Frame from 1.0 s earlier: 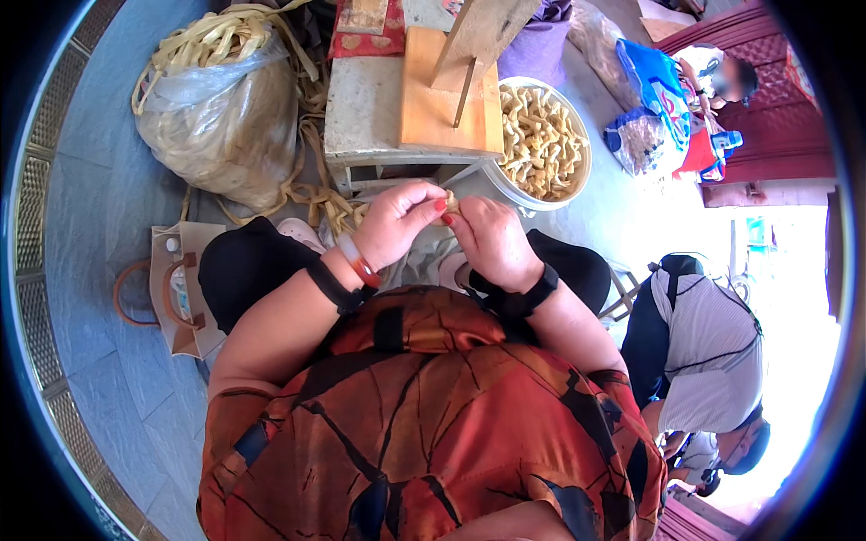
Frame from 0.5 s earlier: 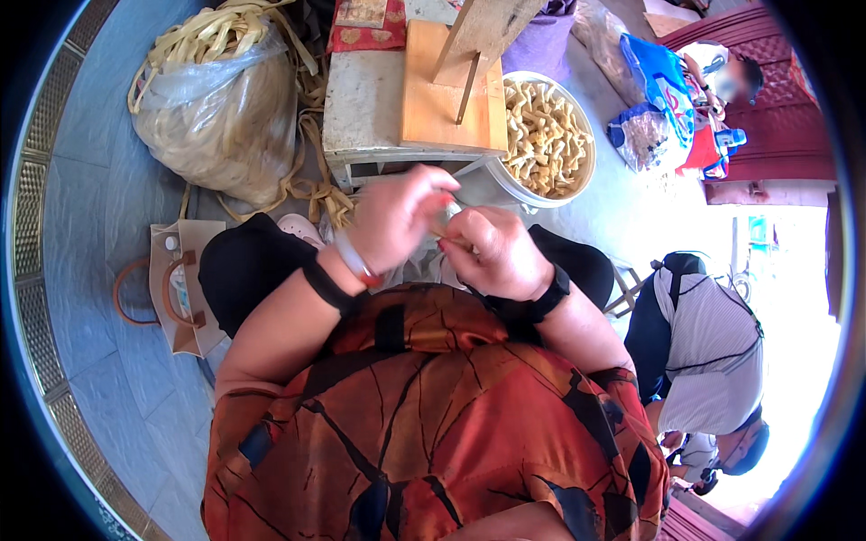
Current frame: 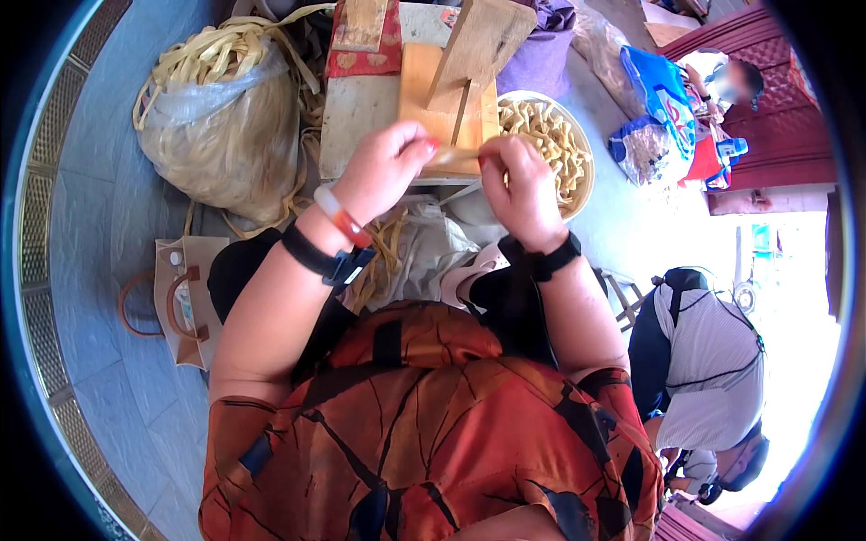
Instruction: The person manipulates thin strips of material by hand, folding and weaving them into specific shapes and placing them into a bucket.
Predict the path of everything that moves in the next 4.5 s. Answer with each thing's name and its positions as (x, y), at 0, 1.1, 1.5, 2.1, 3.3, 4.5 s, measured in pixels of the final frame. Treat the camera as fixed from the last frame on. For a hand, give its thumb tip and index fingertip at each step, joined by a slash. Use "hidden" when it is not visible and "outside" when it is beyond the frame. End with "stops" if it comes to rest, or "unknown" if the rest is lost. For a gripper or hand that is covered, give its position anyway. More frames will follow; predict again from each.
short tan strip: (457, 156) (444, 237) (455, 245) (463, 254) (445, 228) (445, 255)
left hand: (432, 146)/(425, 154) (434, 229)/(450, 225) (456, 253)/(461, 245) (449, 252)/(456, 241) (433, 224)/(447, 223) (438, 239)/(444, 232)
right hand: (490, 159)/(489, 154) (450, 263)/(446, 254) (465, 235)/(464, 227) (469, 241)/(459, 233) (449, 237)/(464, 235) (459, 269)/(469, 257)

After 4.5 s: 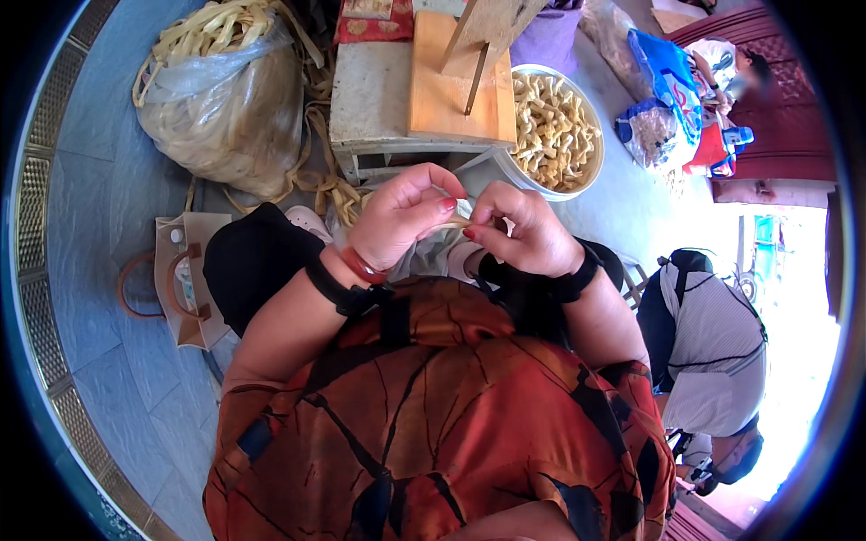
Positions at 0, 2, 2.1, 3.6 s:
left hand: (453, 202)/(459, 196) (432, 215)/(432, 212) (432, 214)/(431, 211) (206, 91)/(246, 71)
right hand: (473, 234)/(484, 222) (537, 133)/(531, 120) (536, 133)/(531, 120) (392, 252)/(391, 245)

